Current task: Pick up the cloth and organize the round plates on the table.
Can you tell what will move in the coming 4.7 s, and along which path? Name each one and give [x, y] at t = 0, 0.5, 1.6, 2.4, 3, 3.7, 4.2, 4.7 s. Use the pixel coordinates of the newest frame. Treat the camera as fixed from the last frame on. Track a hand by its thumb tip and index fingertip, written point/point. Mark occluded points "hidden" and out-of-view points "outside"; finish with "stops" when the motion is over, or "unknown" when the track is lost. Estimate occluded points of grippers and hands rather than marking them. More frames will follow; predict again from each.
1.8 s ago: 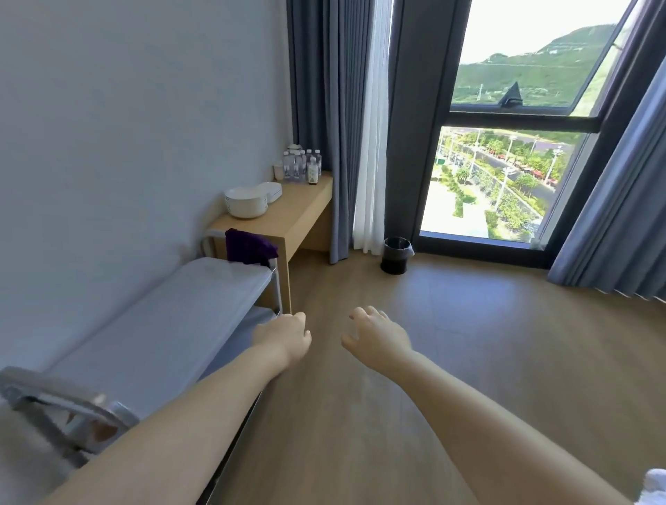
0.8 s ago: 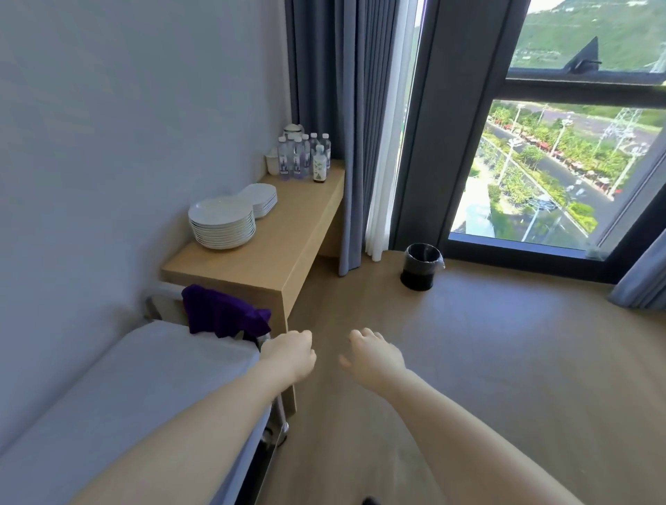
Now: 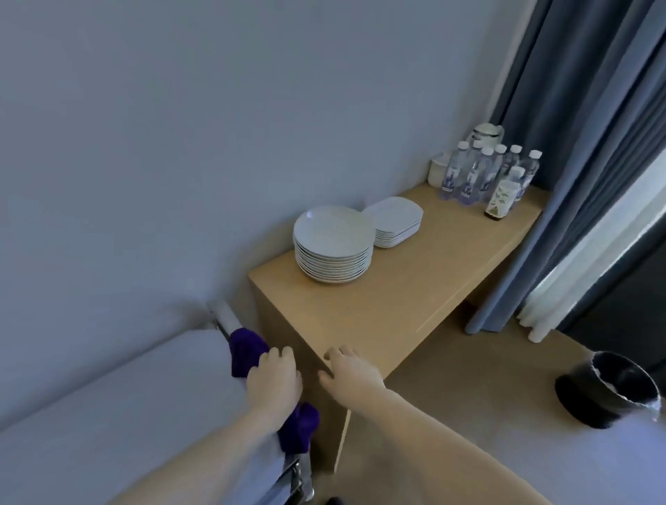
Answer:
purple cloth: [273, 387] [277, 393] [325, 299] [408, 259] [421, 249] stops
left hand: [295, 365]/[292, 359] [256, 349]/[237, 335] [293, 266]/[301, 262] [364, 254]/[376, 250] [323, 253]/[310, 267] [323, 255]/[323, 259] [322, 255]/[323, 257] [323, 257]/[317, 269]
right hand: [319, 366]/[326, 353] [265, 357]/[264, 350] [309, 274]/[309, 268] [407, 237]/[405, 229] [380, 227]/[376, 225] [363, 233]/[357, 234] [363, 237]/[357, 237] [358, 237]/[358, 241]

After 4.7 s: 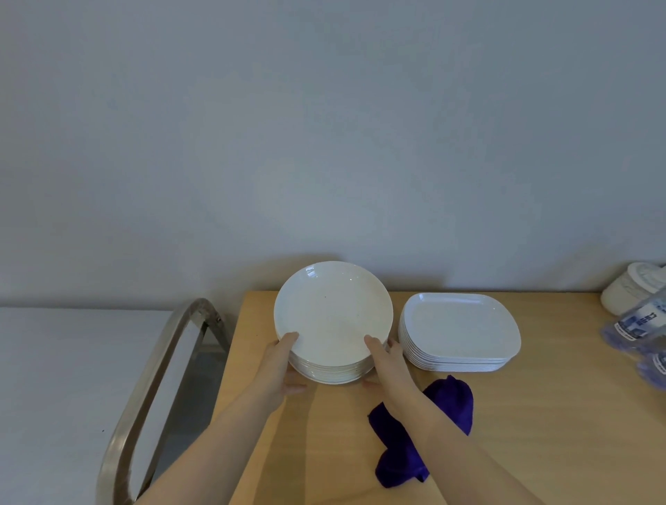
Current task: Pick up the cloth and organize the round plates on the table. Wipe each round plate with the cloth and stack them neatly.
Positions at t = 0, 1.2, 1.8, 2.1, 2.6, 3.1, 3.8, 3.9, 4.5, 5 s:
purple cloth: [423, 430] [423, 430] [423, 430] [423, 430] [423, 430] [436, 426] [329, 369] [298, 380] [340, 375] [298, 358]
round white plate: [333, 313] [332, 354] [326, 388] [324, 398] stops
stack of round white plates: [333, 336] [332, 377] [327, 411] [324, 421] stops
left hand: [297, 335]/[295, 340] [296, 389]/[295, 382] [287, 425]/[286, 413] [282, 433]/[282, 422] [273, 404]/[257, 383] [263, 368]/[263, 353] [261, 365]/[266, 352] [261, 364]/[269, 354] [267, 367]/[273, 355] [249, 370]/[270, 357]
right hand: [364, 336]/[380, 335] [369, 388]/[376, 370] [365, 429]/[374, 405] [363, 433]/[377, 413] [406, 407]/[403, 400] [409, 412]/[412, 406] [335, 339]/[334, 328] [302, 347]/[305, 339] [324, 380]/[323, 362] [274, 354]/[273, 340]

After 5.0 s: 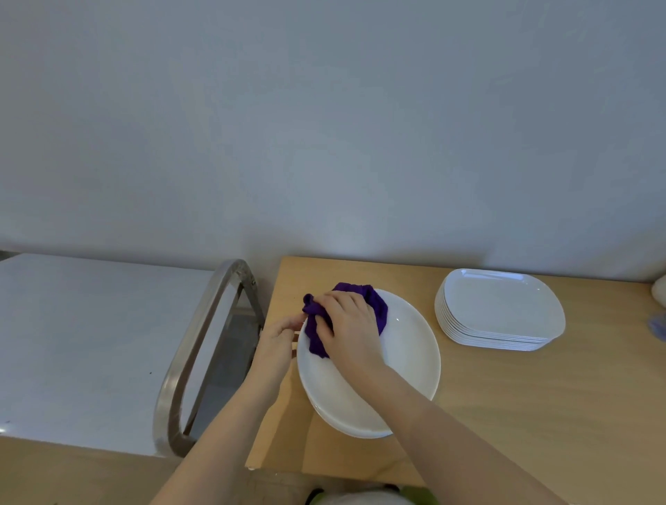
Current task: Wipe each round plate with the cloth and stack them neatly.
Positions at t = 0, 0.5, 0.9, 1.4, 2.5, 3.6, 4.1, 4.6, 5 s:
purple cloth: [343, 318] [342, 369] [403, 361] [364, 307] [361, 372] [383, 306] [416, 358] [450, 378] [477, 408]
left hand: [294, 326]/[315, 315] [309, 316]/[310, 305] [305, 319]/[310, 305] [305, 318]/[306, 301] [308, 322]/[313, 309] [306, 319]/[310, 305] [305, 321]/[308, 308] [303, 321]/[308, 309] [313, 331]/[300, 315]
right hand: [319, 313]/[317, 301] [314, 386]/[303, 377] [378, 388]/[374, 377] [341, 335]/[336, 323] [325, 377]/[319, 368] [358, 325]/[353, 299] [374, 380]/[384, 358] [453, 379]/[451, 359] [469, 388]/[463, 376]

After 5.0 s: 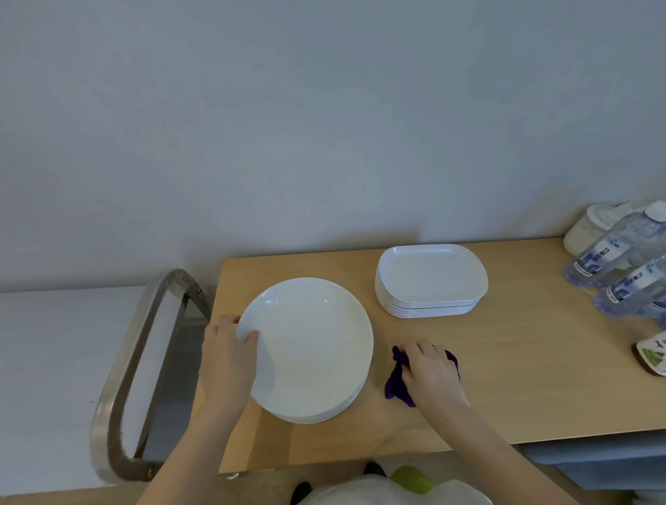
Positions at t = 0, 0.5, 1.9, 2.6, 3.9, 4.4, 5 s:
round white plate: [305, 347] [306, 346] [284, 231] [286, 243] [306, 344] [305, 347] [307, 370]
stack of round white plates: [306, 363] [306, 363] [306, 363] [306, 363] [306, 363] [308, 363] [310, 384]
left hand: [251, 329]/[237, 315] [244, 331]/[236, 321] [226, 220]/[222, 216] [220, 232]/[226, 224] [240, 324]/[243, 319] [257, 340]/[263, 339] [255, 365]/[254, 364]
right hand: [407, 357]/[402, 348] [355, 316]/[361, 304] [337, 219]/[337, 208] [344, 230]/[337, 217] [366, 315]/[363, 306] [350, 331]/[350, 320] [357, 361]/[357, 340]

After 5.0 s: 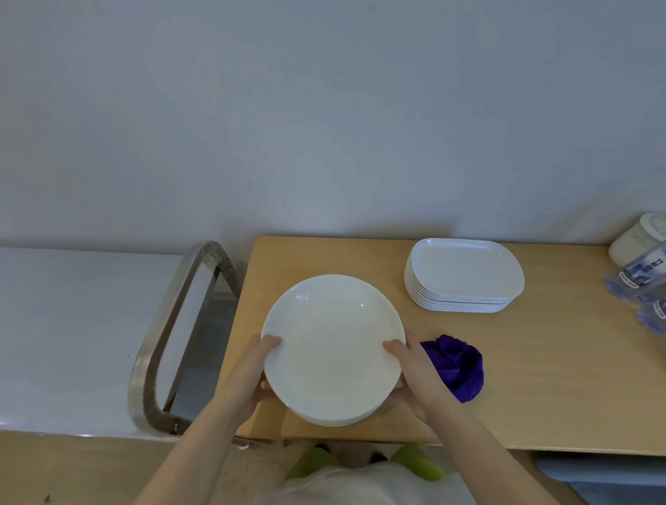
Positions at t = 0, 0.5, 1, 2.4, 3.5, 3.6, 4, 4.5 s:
round white plate: [333, 348] [334, 351] [334, 353] [334, 338] [327, 260] [326, 257] [331, 250] [330, 257]
left hand: [285, 337]/[283, 336] [283, 321]/[279, 307] [287, 291]/[292, 287] [292, 284]/[288, 297] [274, 240]/[276, 252] [276, 240]/[278, 251] [284, 237]/[289, 247] [288, 245]/[287, 251]
right hand: [384, 345]/[385, 325] [386, 328]/[390, 313] [379, 313]/[358, 282] [370, 275]/[359, 264] [365, 264]/[369, 241] [369, 256]/[373, 232] [372, 238]/[376, 227] [350, 250]/[359, 233]

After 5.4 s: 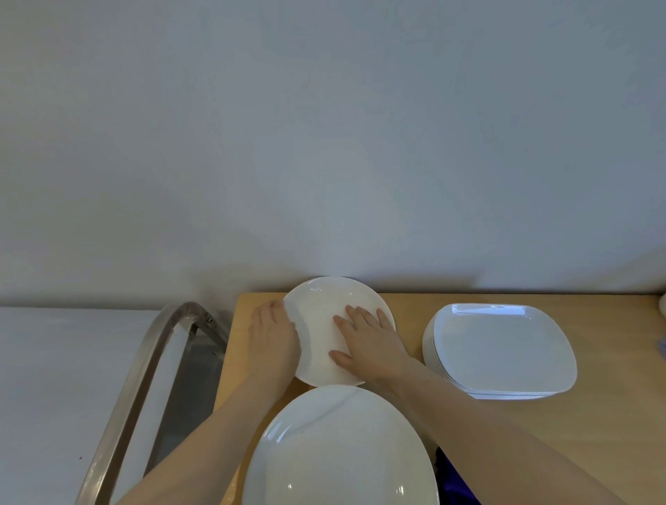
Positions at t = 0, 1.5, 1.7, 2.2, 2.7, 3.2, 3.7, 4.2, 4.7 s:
stack of round white plates: [340, 470] [340, 470] [340, 470] [340, 470] [340, 470] [341, 481] [339, 486] [341, 498] outside
left hand: [290, 318]/[279, 300] [329, 346]/[330, 325] [328, 348]/[329, 328] [326, 365]/[328, 329] [310, 347]/[318, 335] [310, 405]/[316, 379] [282, 410]/[304, 385] [282, 411]/[303, 386] [286, 412]/[297, 381]
right hand: [332, 348]/[336, 312] [338, 342]/[344, 324] [336, 344]/[343, 328] [331, 368]/[342, 323] [343, 336]/[343, 324] [355, 410]/[353, 377] [379, 420]/[365, 383] [377, 421]/[362, 385] [403, 407]/[389, 393]

